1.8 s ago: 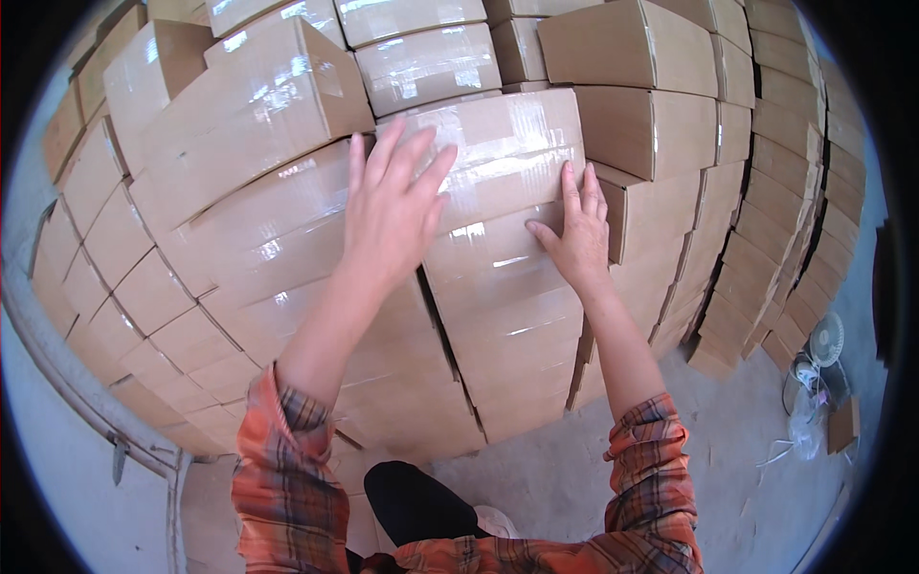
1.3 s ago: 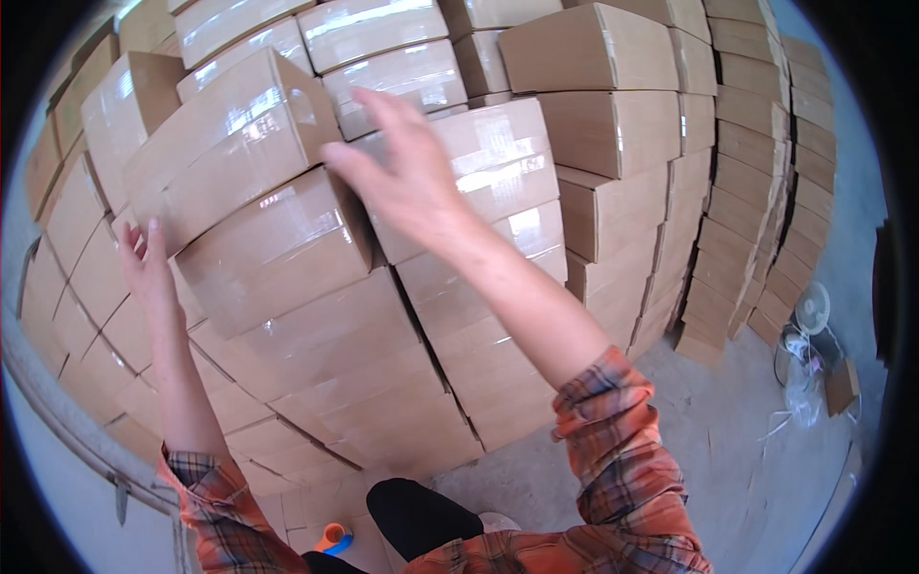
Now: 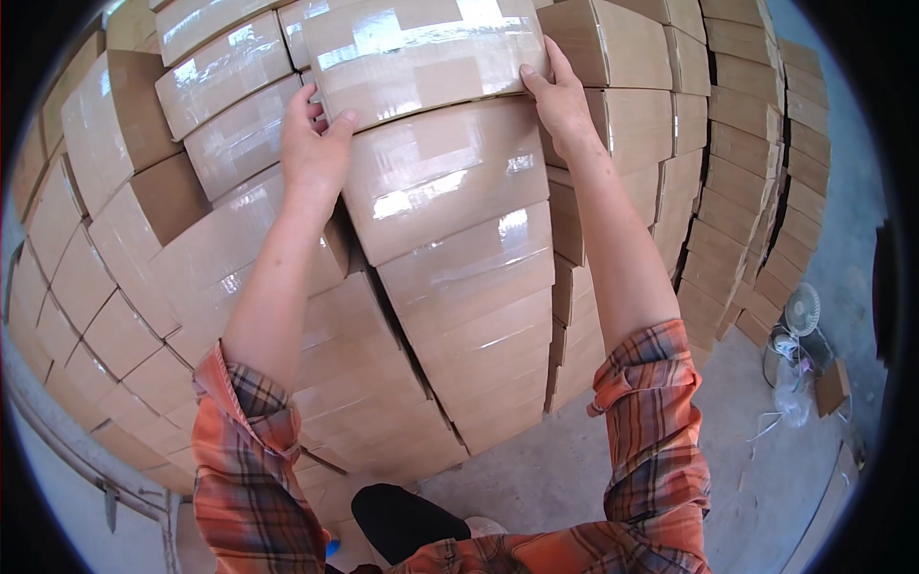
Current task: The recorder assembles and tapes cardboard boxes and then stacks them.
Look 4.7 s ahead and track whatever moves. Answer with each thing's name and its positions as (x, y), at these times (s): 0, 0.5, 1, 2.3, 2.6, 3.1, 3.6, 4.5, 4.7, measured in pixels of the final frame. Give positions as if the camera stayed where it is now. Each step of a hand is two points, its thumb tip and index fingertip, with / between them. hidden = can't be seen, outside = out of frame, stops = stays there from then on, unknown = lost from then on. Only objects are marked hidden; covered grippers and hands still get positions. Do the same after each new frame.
taped brown cardboard box: (424, 55) (408, 65) (378, 69) stops
left hand: (355, 114)/(322, 92) (339, 122)/(298, 94) (369, 257)/(359, 202) (333, 321)/(316, 274) unknown
right hand: (523, 67)/(545, 40) (507, 76)/(531, 51) (529, 140)/(558, 118) (524, 328)/(555, 300) (550, 299)/(548, 288) (549, 266)/(543, 256) (547, 270)/(542, 263) unknown

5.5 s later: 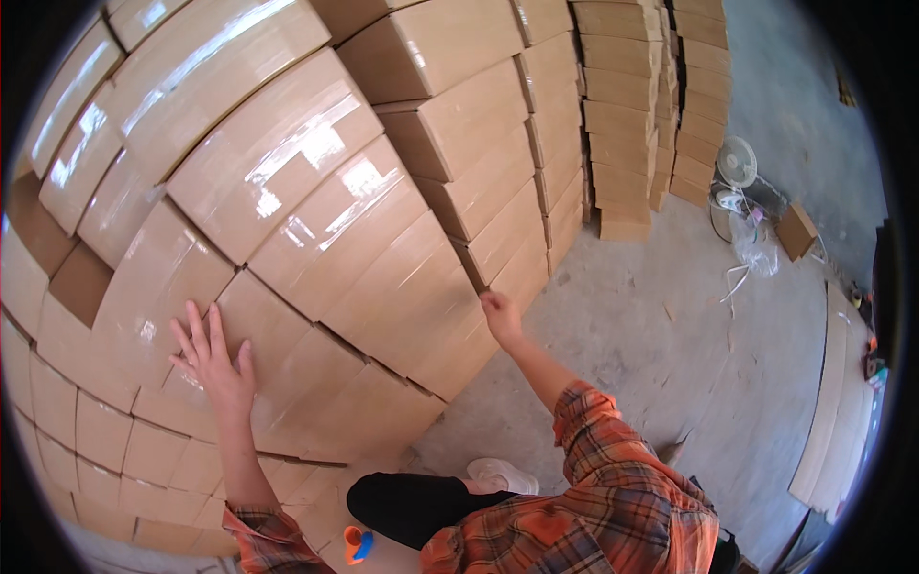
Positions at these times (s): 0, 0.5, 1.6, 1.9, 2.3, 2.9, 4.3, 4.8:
left hand: (242, 342)/(215, 304) (306, 502)/(291, 481) outside outside outside outside unknown
right hand: (484, 301)/(483, 297) (431, 431)/(428, 432) (324, 526)/(324, 525) (318, 540)/(319, 537) (298, 554)/(298, 551) outside outside outside

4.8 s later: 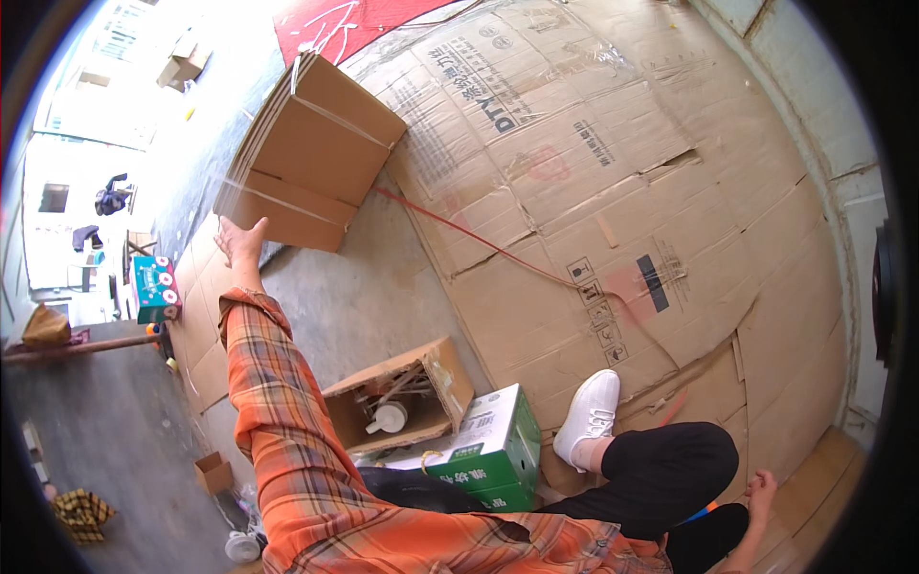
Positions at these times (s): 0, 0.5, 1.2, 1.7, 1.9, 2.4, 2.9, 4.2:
bunch of flattened cardboard boxes: (316, 158) (316, 156) (329, 162) (401, 160) (529, 147) (663, 283) (666, 320) (666, 320)
left hand: (264, 222)/(220, 216) (264, 215)/(221, 199) (278, 236)/(254, 211) (351, 225)/(331, 204) (461, 229)/(446, 196) (629, 351)/(653, 330) (615, 394)/(636, 367) (532, 306)/(512, 301)
right hand: (757, 480)/(756, 474) (753, 486)/(753, 479) (736, 482)/(737, 474) (735, 494)/(739, 485) (743, 509)/(748, 499) outside/(723, 573) outside/(682, 570) (679, 520)/(688, 521)

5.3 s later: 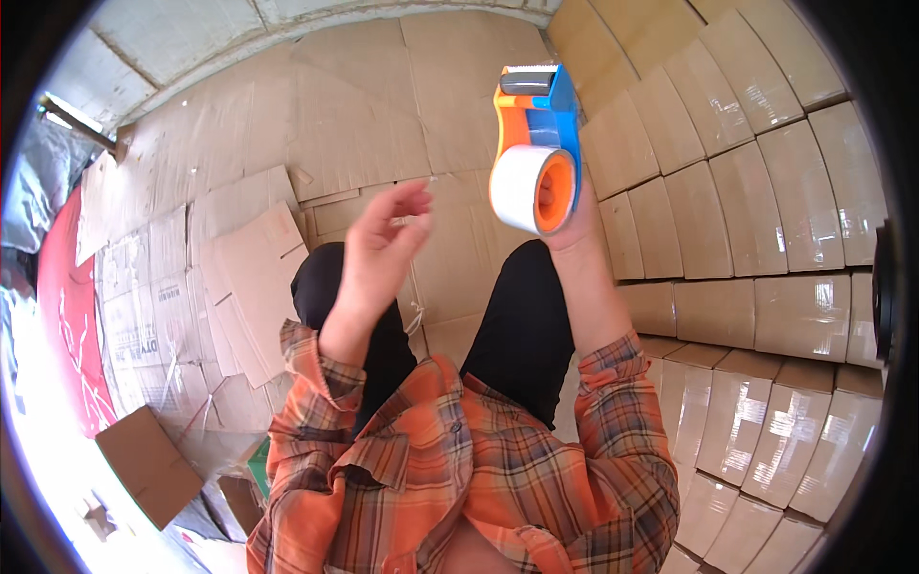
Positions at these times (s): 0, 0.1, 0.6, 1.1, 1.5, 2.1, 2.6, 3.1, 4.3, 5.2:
orange and blue tape dispenser: (537, 141) (511, 145) (485, 184) (481, 193) (467, 214) (445, 215) (424, 223) (434, 214) (422, 198) (424, 191)
white tape roll: (531, 188) (507, 199) (486, 239) (488, 238) (480, 254) (463, 253) (451, 259) (456, 251) (404, 243) (416, 237)
left hand: (424, 221)/(423, 188) (462, 237)/(454, 198) (464, 269)/(474, 257) (420, 238)/(425, 222) (394, 186)/(399, 150) (365, 185)/(365, 185) (336, 184)/(337, 188) (337, 188)/(344, 180) (399, 224)/(394, 205) (408, 224)/(401, 200)
right hand: (565, 151)/(548, 157) (526, 160)/(515, 171) (511, 181)/(471, 184) (508, 178)/(477, 183) (491, 187)/(461, 193) (479, 188)/(455, 214) (468, 194)/(441, 217) (479, 190)/(445, 206) (430, 239)/(442, 170) (439, 219)/(450, 168)

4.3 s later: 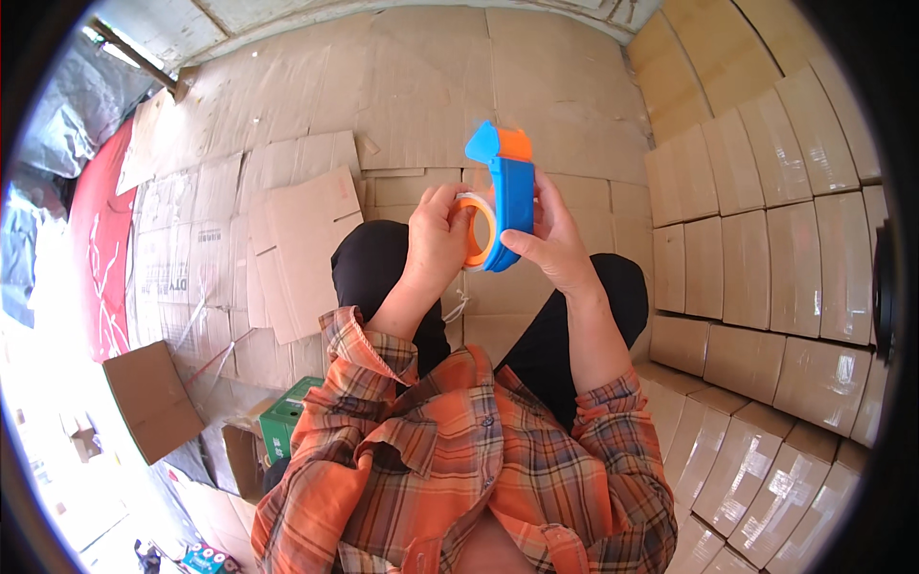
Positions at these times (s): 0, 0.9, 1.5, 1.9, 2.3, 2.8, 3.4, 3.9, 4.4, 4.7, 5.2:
orange and blue tape dispenser: (505, 189) (503, 184) (504, 176) (527, 164) (538, 182) (508, 243) (541, 240) (539, 261) (545, 252) (510, 266) (467, 285)
white tape roll: (474, 230) (488, 226) (479, 223) (457, 214) (426, 211) (444, 218) (468, 196) (478, 207) (468, 202) (425, 217) (386, 244)
left hand: (471, 210)/(469, 190) (482, 212)/(479, 187) (465, 203)/(472, 183) (432, 189)/(444, 173) (403, 190)/(405, 168) (421, 205)/(423, 176) (437, 202)/(383, 151) (447, 201)/(454, 185) (434, 203)/(428, 205) (392, 220)/(387, 202) (346, 257)/(341, 229)
right hand: (507, 231)/(523, 166) (516, 213)/(532, 166) (525, 200)/(535, 163) (550, 179)/(557, 158) (582, 176)/(543, 160) (524, 241)/(479, 208) (561, 235)/(513, 193) (554, 252)/(520, 211) (574, 235)/(513, 196) (537, 251)/(480, 206) (485, 277)/(452, 222)

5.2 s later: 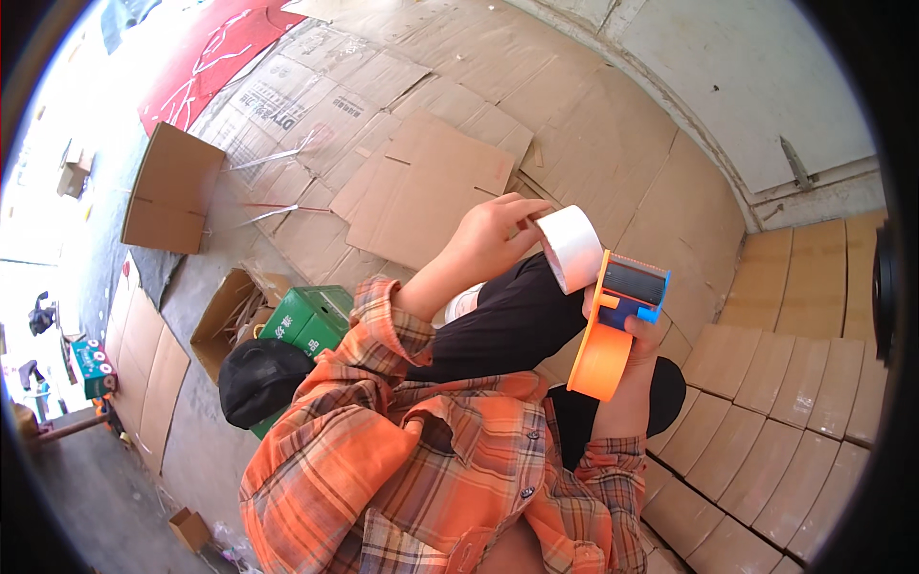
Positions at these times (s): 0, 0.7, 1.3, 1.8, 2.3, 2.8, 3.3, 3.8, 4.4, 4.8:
orange and blue tape dispenser: (617, 321) (580, 295) (512, 207) (456, 202) (434, 227) (413, 221) stops
white tape roll: (570, 248) (518, 277) (448, 243) (395, 247) (378, 246) (390, 228) (399, 229) (416, 225) (399, 279) (396, 284)
left hand: (537, 232)/(549, 210) (507, 239)/(510, 261) (437, 231)/(450, 233) (390, 246)/(394, 243) (372, 248)/(379, 243) (374, 239)/(387, 234) (385, 225)/(404, 228) (420, 238)/(418, 233) (403, 279)/(396, 282) (399, 290)/(395, 293)
right hand: (622, 325)/(611, 271) (596, 291)/(575, 254) (526, 189)/(521, 182) (468, 194)/(476, 195) (445, 229)/(456, 212) (401, 216)/(403, 224) (402, 237)/(409, 234) (421, 216)/(421, 225) (444, 230)/(439, 230) (485, 233)/(476, 229)

